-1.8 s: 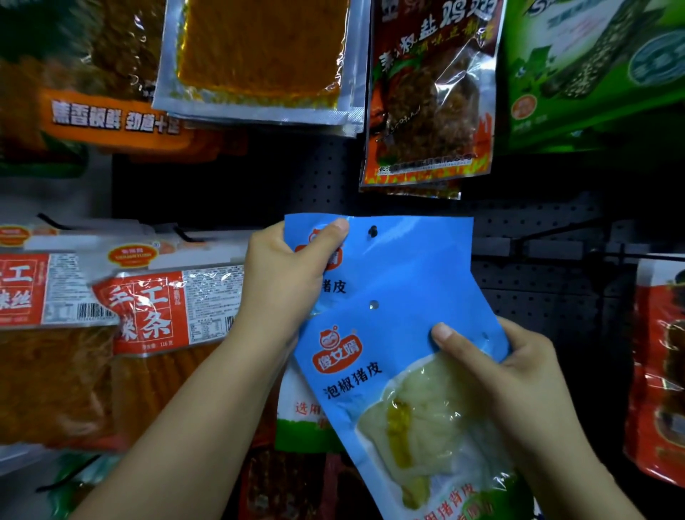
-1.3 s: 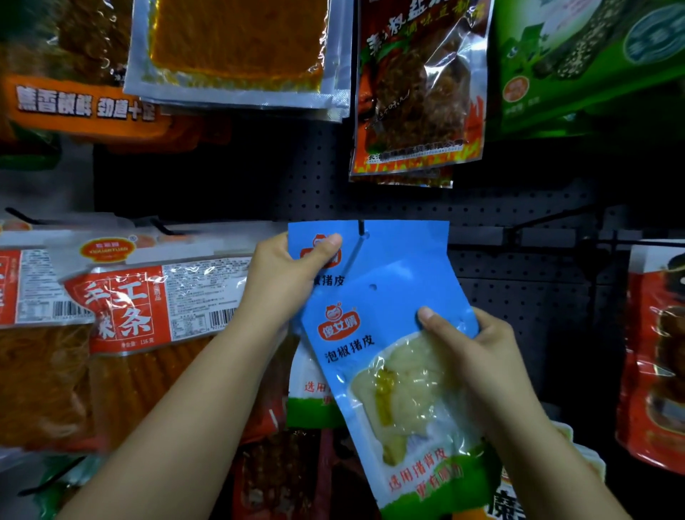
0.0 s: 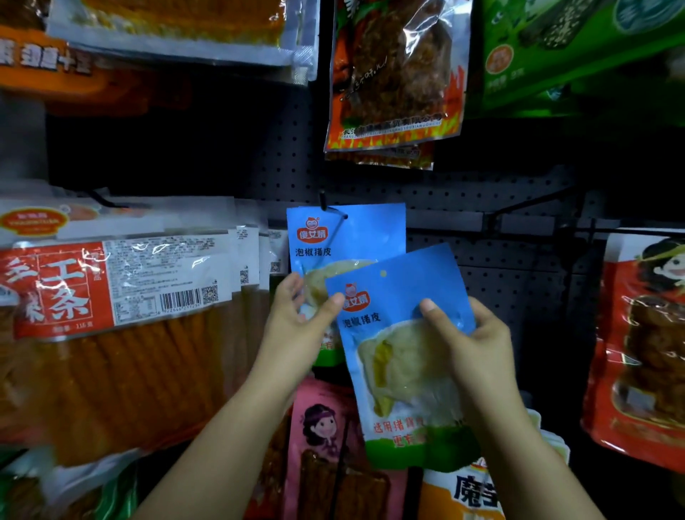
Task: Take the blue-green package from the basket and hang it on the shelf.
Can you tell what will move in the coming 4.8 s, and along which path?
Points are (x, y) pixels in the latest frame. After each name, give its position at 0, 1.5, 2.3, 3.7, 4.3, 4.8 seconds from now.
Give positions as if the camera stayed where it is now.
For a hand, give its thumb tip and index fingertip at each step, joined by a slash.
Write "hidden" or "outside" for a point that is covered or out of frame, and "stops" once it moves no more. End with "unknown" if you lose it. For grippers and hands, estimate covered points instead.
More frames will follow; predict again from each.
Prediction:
blue-green snack package: (407, 356) (299, 334) (340, 287) (328, 285) stops
left hand: (344, 291)/(304, 263) (282, 228)/(286, 238) (313, 247)/(301, 243) (304, 466)/(303, 442) outside outside
right hand: (424, 301)/(428, 312) (377, 211)/(365, 230) (377, 213)/(392, 244) (386, 461)/(389, 443) unknown

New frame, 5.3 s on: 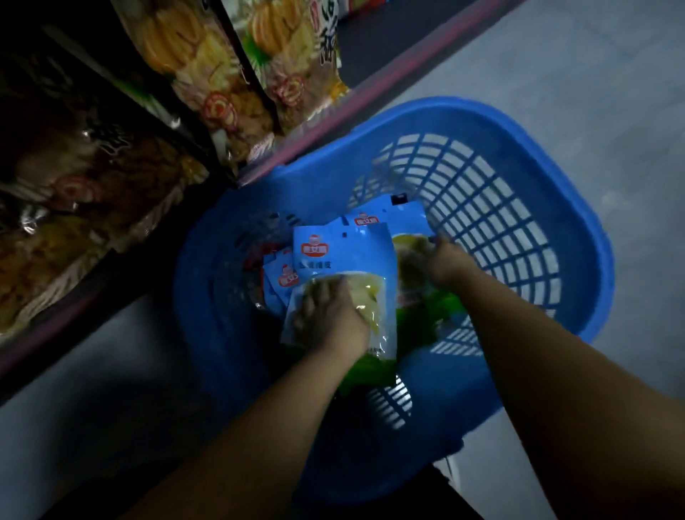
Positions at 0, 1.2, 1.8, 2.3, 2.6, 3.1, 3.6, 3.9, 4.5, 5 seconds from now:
blue-green snack package: (345, 300) (270, 309) hidden hidden hidden hidden hidden hidden hidden hidden
blue-green snack package: (412, 263) (452, 276) hidden hidden hidden hidden hidden hidden hidden hidden
left hand: (352, 309)/(342, 271) (265, 293)/(247, 278) unknown
right hand: (401, 253)/(430, 239) (456, 242)/(451, 214) unknown

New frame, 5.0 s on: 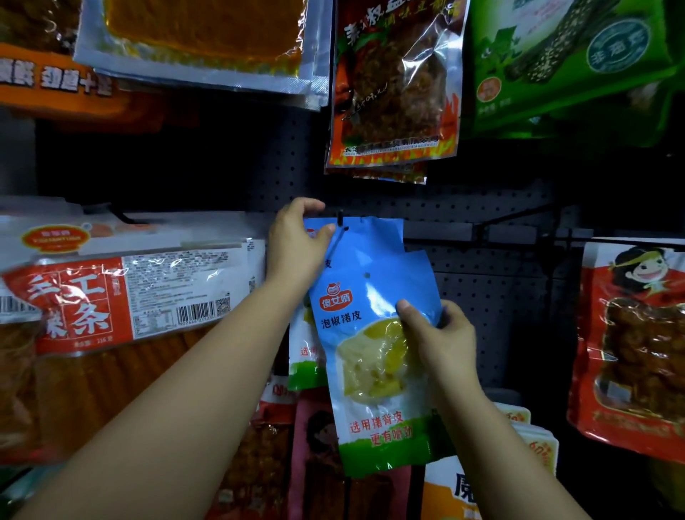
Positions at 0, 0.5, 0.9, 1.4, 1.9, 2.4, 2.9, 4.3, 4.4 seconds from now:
blue-green snack package: (321, 295) (341, 250) hidden hidden hidden hidden hidden hidden hidden
blue-green snack package: (383, 359) (354, 401) (332, 360) (333, 349) (345, 313) (349, 307) (347, 302) hidden hidden
left hand: (328, 224)/(323, 207) (320, 292)/(322, 285) (294, 224)/(290, 235) (305, 217)/(307, 226) (318, 225)/(318, 232) (320, 230)/(307, 231) (326, 330)/(287, 289) outside outside
right hand: (401, 302)/(409, 309) (401, 325)/(399, 331) (403, 228)/(386, 240) (396, 221)/(385, 248) (396, 248)/(405, 280) (390, 251)/(404, 273) (379, 327)/(384, 339) unknown

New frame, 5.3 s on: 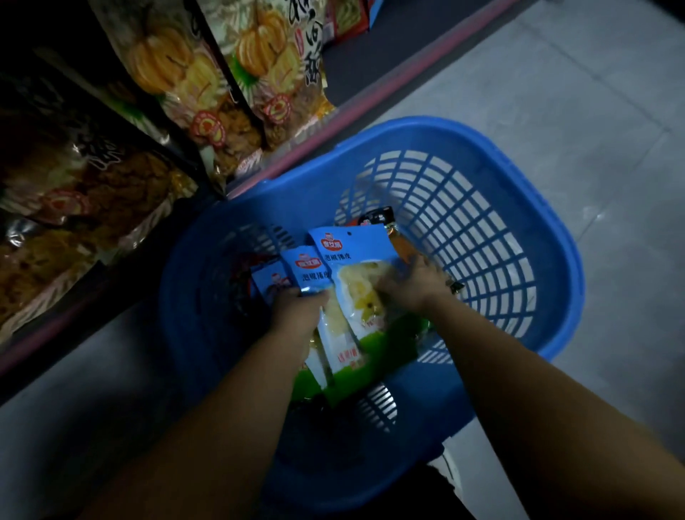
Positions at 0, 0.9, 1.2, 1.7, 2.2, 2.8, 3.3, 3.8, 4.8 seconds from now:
blue-green snack package: (369, 295) (430, 220) hidden hidden hidden hidden hidden hidden hidden
left hand: (328, 294)/(326, 292) outside unknown
right hand: (369, 277)/(410, 256) (428, 154)/(408, 120) unknown

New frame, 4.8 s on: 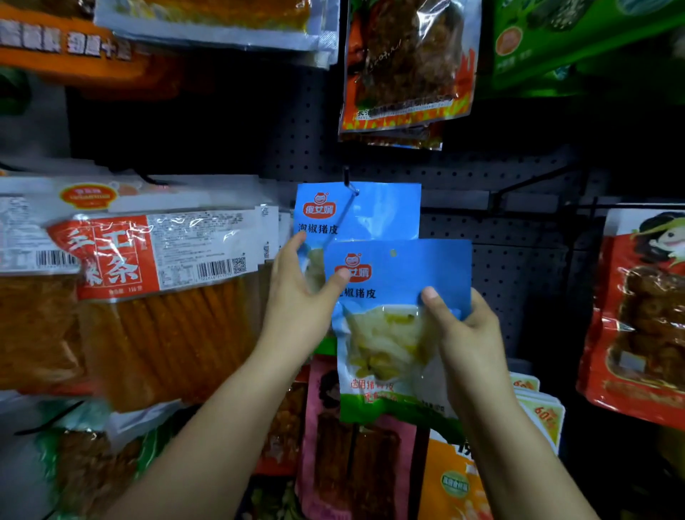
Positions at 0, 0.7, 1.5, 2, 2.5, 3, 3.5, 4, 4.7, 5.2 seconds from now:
blue-green snack package: (398, 332) (334, 292) (347, 284) (351, 273) stops
left hand: (343, 264)/(302, 225) (290, 171)/(294, 176) (322, 240)/(309, 231) (334, 244)/(310, 230) (323, 312)/(295, 273) (314, 459)/(317, 444) outside outside outside outside
right hand: (426, 286)/(426, 282) (398, 161)/(387, 176) (393, 185)/(387, 201) (385, 210)/(412, 201) (377, 316)/(394, 291) (406, 454)/(415, 434) outside outside outside outside

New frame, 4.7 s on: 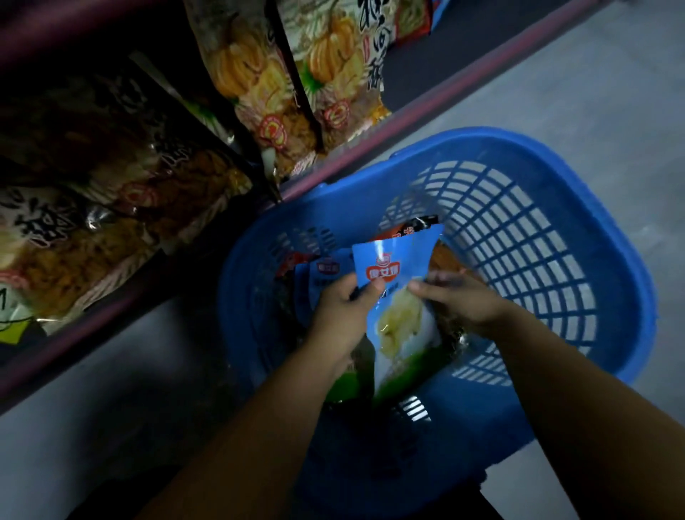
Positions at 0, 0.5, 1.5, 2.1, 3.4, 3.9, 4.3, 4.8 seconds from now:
blue-green snack package: (334, 322) (353, 324) hidden hidden hidden hidden hidden hidden
blue-green snack package: (401, 313) (435, 308) hidden hidden hidden hidden hidden hidden
left hand: (375, 280)/(384, 280) (342, 280)/(334, 280) unknown
right hand: (408, 288)/(398, 286) (453, 286)/(455, 279) unknown

